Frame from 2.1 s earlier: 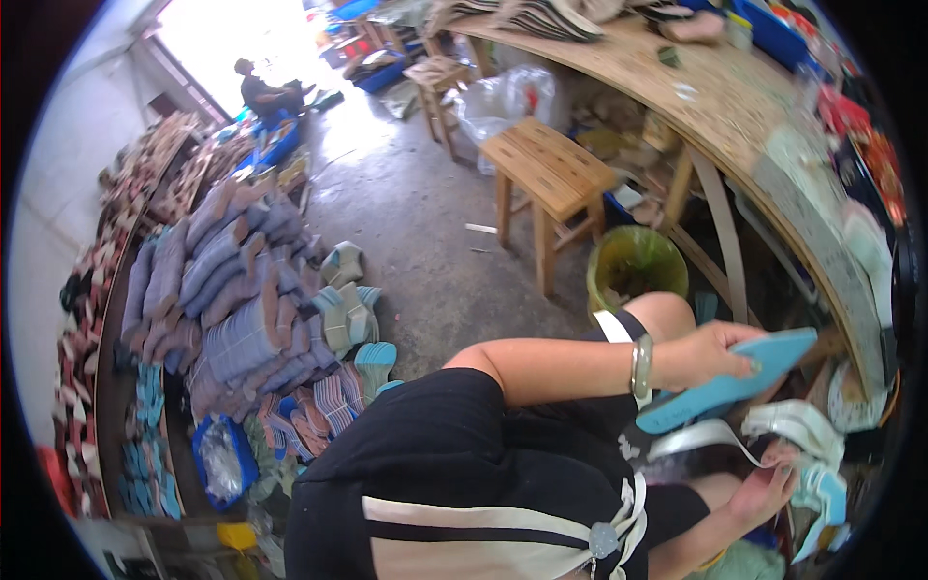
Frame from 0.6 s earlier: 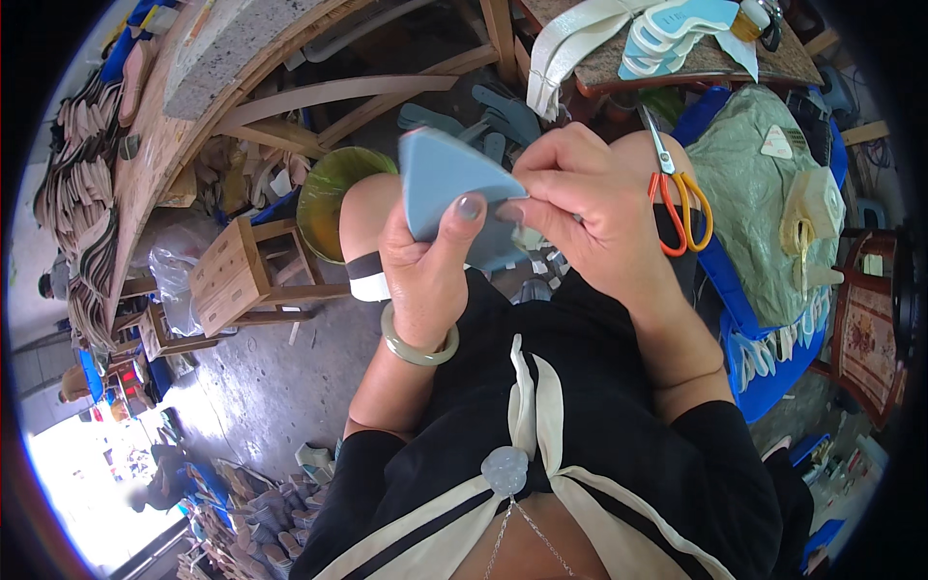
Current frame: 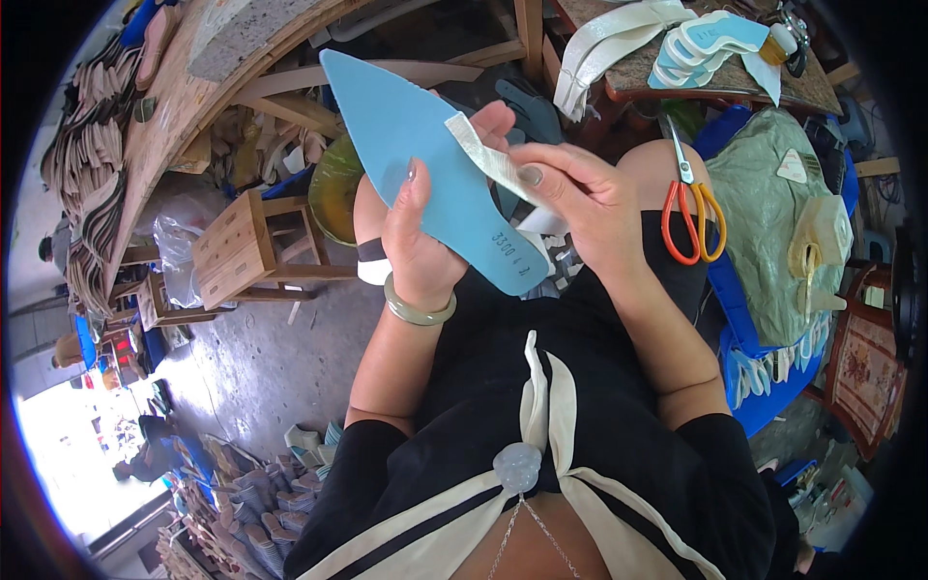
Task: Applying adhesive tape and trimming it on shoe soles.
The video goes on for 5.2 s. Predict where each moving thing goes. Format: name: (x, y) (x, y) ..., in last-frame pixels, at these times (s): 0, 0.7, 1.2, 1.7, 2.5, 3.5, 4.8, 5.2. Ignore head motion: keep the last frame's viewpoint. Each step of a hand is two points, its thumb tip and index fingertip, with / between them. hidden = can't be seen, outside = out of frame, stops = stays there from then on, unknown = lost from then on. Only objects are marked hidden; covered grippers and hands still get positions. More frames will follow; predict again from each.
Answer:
blue pointed shoe insole: (439, 181) (440, 185) (465, 167) (406, 165) (323, 219) (463, 200) (517, 236) (494, 206)
white adhesive tape strip: (505, 174) (473, 163) (507, 224) (479, 200) (458, 249) (513, 195) (521, 147) (449, 114)
left hand: (413, 161)/(441, 92) (422, 163)/(462, 140) (478, 170)/(498, 148) (439, 160)/(431, 122) (334, 226)/(332, 148) (503, 261)/(483, 217) (547, 186)/(548, 163) (460, 133)/(488, 111)
right hand: (523, 170)/(510, 154) (484, 213)/(486, 201) (497, 147)/(500, 171) (511, 211)/(494, 174) (501, 256)/(486, 236) (544, 208)/(547, 185) (558, 131)/(548, 106) (532, 167)/(524, 146)

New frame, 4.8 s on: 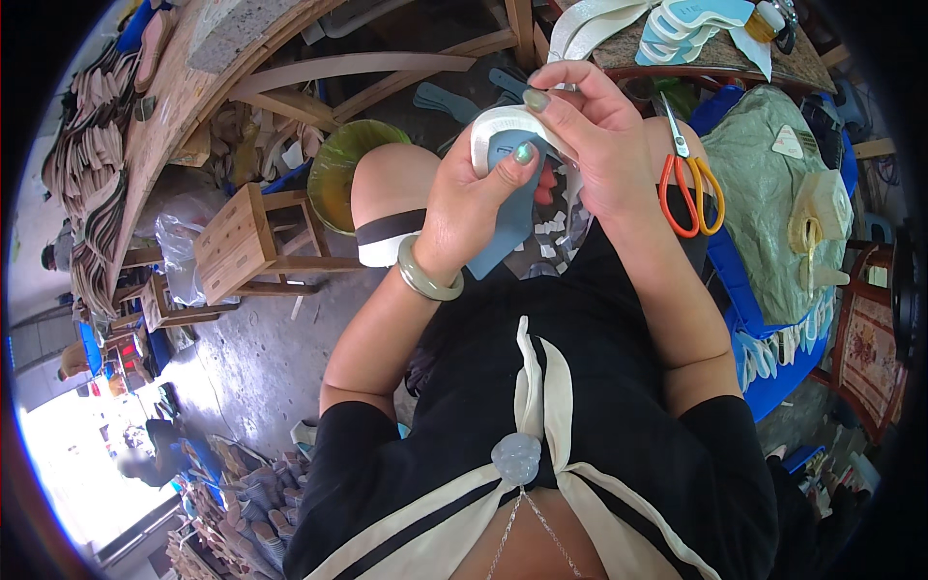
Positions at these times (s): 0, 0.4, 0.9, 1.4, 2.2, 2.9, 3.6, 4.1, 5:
blue pointed shoe insole: (508, 203) (483, 173) (465, 178) (460, 181) (464, 185) (461, 184) (448, 173) (532, 278) (438, 250)
white adhesive tape strip: (508, 116) (437, 87) (397, 96) (390, 100) (369, 99) (344, 108) (345, 101) (560, 345) (393, 309)
orange and yellow scissors: (686, 170) (686, 170) (686, 170) (686, 170) (686, 170) (686, 170) (686, 170) (686, 170) (594, 254)
left hand: (533, 152)/(536, 133) (447, 104)/(474, 84) (387, 119)/(439, 85) (379, 131)/(438, 88) (426, 123)/(401, 81) (452, 145)/(479, 137) (500, 172)/(502, 147) (533, 239)/(552, 206) (502, 180)/(492, 172)
right hand: (542, 99)/(532, 77) (519, 135)/(510, 116) (511, 169)/(501, 143) (491, 179)/(489, 155) (513, 181)/(504, 175) (531, 170)/(518, 164) (521, 177)/(514, 182) (557, 188)/(551, 169) (591, 346)/(584, 228)

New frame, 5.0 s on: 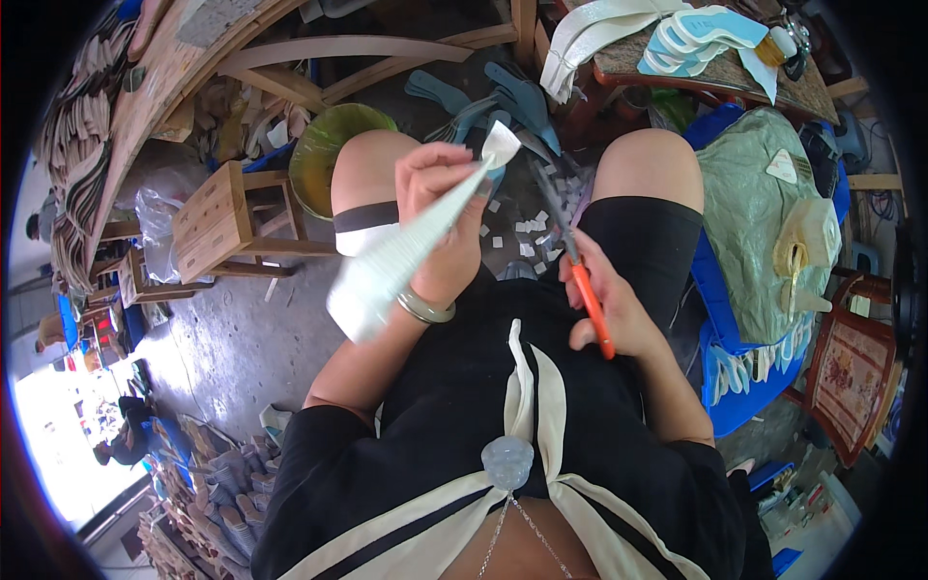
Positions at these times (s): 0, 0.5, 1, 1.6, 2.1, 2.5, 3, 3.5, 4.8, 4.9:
blue pointed shoe insole: (413, 246) (428, 173) (500, 170) (506, 173) (508, 199) (484, 218) (517, 197) (517, 205) (526, 205) (529, 202)
white adhesive tape strip: (362, 304) (336, 124) (419, 64) (491, 52) (541, 84) (586, 168) (592, 111) (580, 122) (572, 118) (572, 119)
orange and yellow scissors: (574, 261) (580, 262) (686, 193) (697, 197) stops
left hand: (485, 178)/(475, 168) (494, 191)/(483, 165) (533, 173)/(543, 168) (474, 75)/(533, 101) (554, 113)/(559, 158) (570, 179)/(545, 211) (578, 139)/(570, 180) (551, 109)/(562, 170) (556, 129)/(565, 167) (558, 134)/(564, 166)
right hand: (565, 354)/(566, 232) (563, 311)/(573, 240) (680, 206)/(700, 180) (533, 222)/(514, 235) (567, 99)/(558, 73) (565, 145)/(548, 140) (621, 120)/(583, 110) (586, 148)/(562, 111) (605, 157)/(574, 122) (600, 155)/(574, 118)

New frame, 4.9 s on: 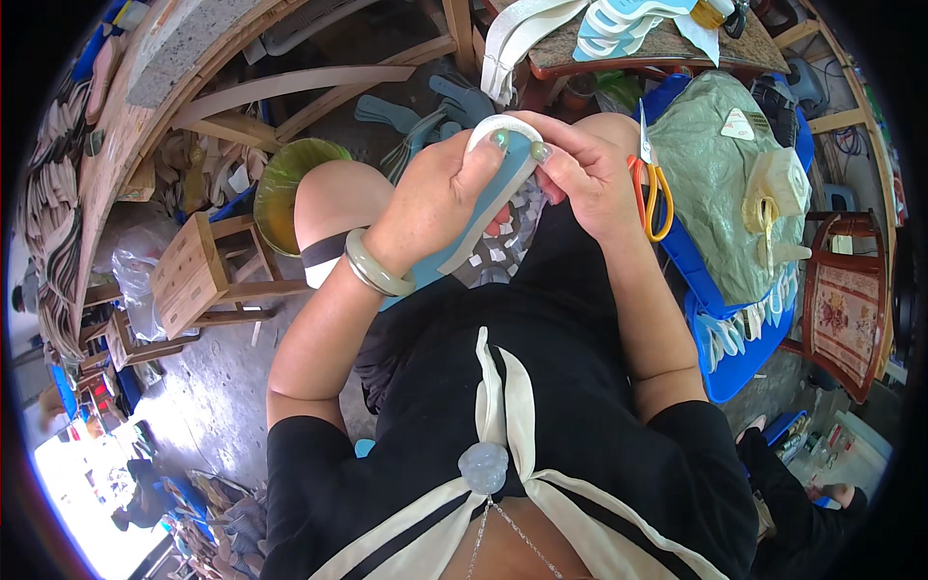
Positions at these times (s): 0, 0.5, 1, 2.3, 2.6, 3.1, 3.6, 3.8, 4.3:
blue pointed shoe insole: (478, 210) (480, 208) (499, 184) (490, 178) (459, 236) (463, 238) (468, 218) (461, 217) (517, 179)
white adhesive tape strip: (508, 122) (505, 123) (501, 125) (516, 137) (509, 146) (513, 128) (510, 98) (493, 101) (582, 71)
left hand: (494, 139)/(508, 169) (494, 142)/(505, 169) (497, 149)/(505, 160) (512, 213)/(495, 180) (495, 221)/(507, 217) (504, 208)/(535, 217) (483, 107)/(519, 164) (472, 121)/(506, 168) (501, 215)/(548, 221)
right hand: (541, 152)/(510, 120) (544, 153)/(508, 123) (537, 148)/(505, 117) (497, 177)/(485, 122) (529, 130)/(496, 137) (529, 128)/(487, 140) (536, 97)/(489, 90) (512, 112)/(487, 91) (598, 87)/(575, 62)

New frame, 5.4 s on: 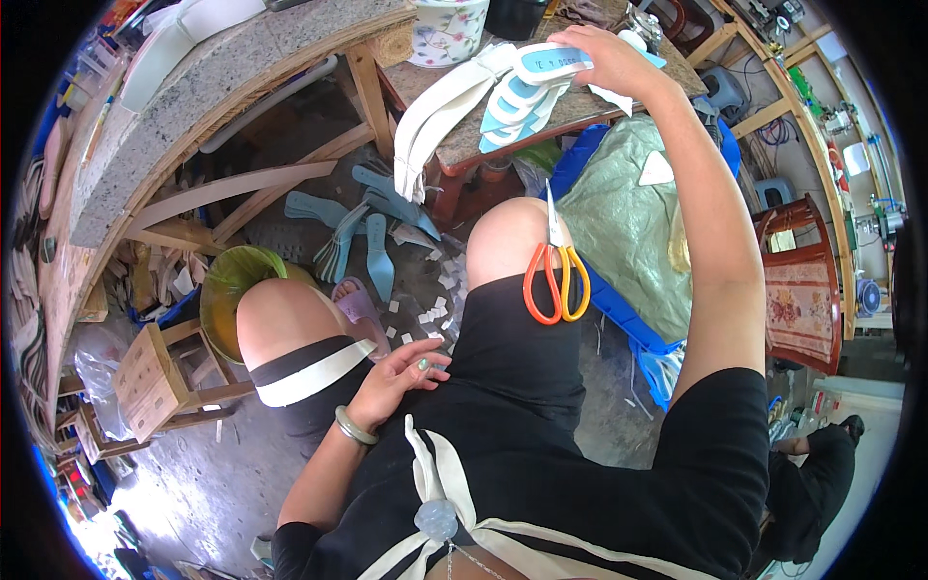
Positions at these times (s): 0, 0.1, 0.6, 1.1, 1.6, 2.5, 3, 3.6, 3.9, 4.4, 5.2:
blue pointed shoe insole: (577, 61) (567, 49) (487, 226) (460, 359) (552, 59) (526, 75) (523, 79) (545, 65) (535, 75) stops
white adhesive tape strip: (522, 64) (521, 36) (484, 121) (523, 256) (587, 58) (557, 77) (555, 82) (572, 71) stops
right hand: (579, 74)/(552, 38) (576, 73)/(558, 32) (454, 244)/(497, 141) (501, 347)/(465, 336) (606, 72)/(578, 30) (557, 75)/(530, 49) (567, 81)/(531, 51) (580, 62)/(554, 37) (621, 64)/(600, 37) (659, 188)/(646, 156) (646, 185)/(634, 167)

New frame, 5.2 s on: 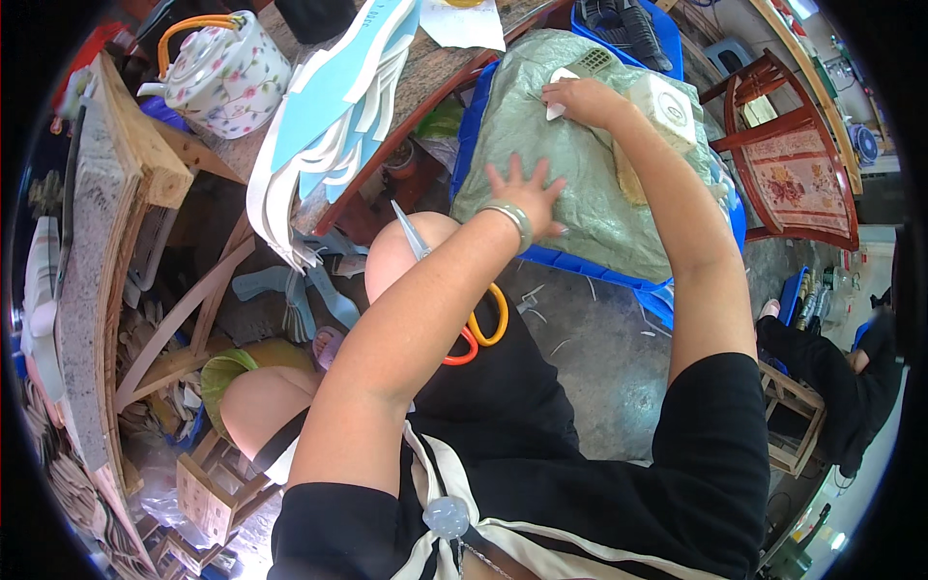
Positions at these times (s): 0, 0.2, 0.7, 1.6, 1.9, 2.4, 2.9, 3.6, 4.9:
blue pointed shoe insole: (571, 80) (565, 69) (624, 17) outside hidden (622, 221) (233, 449) (274, 522) (280, 514)
left hand: (555, 229)/(566, 177) (538, 237)/(549, 182) (539, 241)/(552, 186) unknown
right hand: (568, 111)/(546, 97) (579, 88)/(559, 77) (660, 6)/(663, 3) outside unknown

